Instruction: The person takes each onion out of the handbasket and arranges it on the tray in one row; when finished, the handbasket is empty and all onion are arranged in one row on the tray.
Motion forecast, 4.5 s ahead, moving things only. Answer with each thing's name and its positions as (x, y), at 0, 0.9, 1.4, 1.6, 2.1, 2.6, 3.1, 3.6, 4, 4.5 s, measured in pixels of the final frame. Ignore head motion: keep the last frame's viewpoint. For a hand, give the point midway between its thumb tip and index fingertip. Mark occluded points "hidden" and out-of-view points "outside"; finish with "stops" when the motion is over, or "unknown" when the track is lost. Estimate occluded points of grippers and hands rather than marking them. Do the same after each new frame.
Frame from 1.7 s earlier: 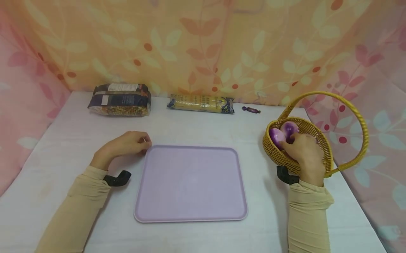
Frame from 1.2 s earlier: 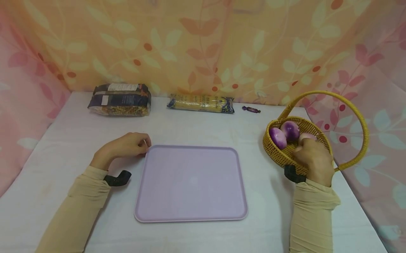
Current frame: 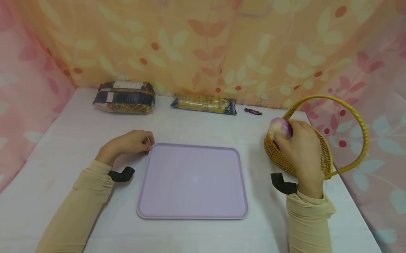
purple and white onion: (280, 130) (174, 157) (159, 161) (155, 163) stops
right hand: (283, 128) (174, 158) (161, 164) (157, 167) (155, 168) (161, 160) (216, 133) (282, 121) (281, 133) (279, 137)

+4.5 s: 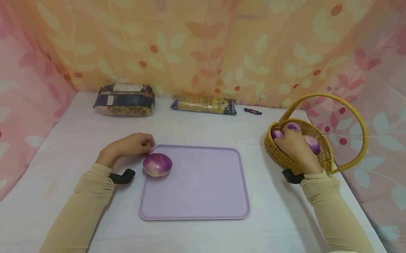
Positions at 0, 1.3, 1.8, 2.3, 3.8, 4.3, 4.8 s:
purple and white onion: (278, 137) (273, 132) (239, 154) (230, 158) (186, 158) stops
right hand: (279, 136) (272, 129) (238, 155) (228, 159) (186, 162) (183, 162) (183, 162)

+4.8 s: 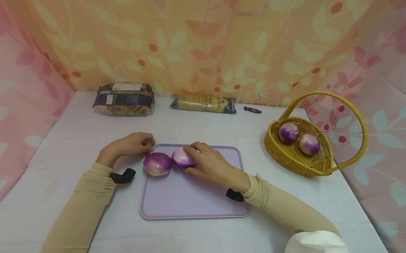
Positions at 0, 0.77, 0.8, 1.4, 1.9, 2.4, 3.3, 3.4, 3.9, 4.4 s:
purple and white onion: (308, 145) (308, 145) (308, 145) (309, 144) (309, 143) (309, 142) (304, 131) (298, 129) (251, 132) (217, 149)
right hand: (184, 161) (205, 144) (208, 142) (293, 122) (311, 139) (311, 143) (308, 131) (302, 129) (253, 133) (218, 151)

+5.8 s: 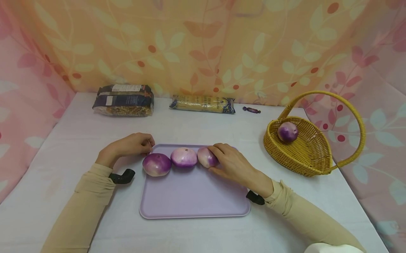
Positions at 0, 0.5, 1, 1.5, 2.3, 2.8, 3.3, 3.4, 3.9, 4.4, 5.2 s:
purple and white onion: (287, 131) (287, 131) (287, 131) (287, 132) (286, 133) (287, 132) (286, 129) (286, 128) (264, 137) (240, 155) (234, 158)
right hand: (208, 159) (208, 159) (218, 147) (266, 120) (283, 123) (286, 130) (283, 124) (283, 122) (262, 135) (237, 153) (230, 157)

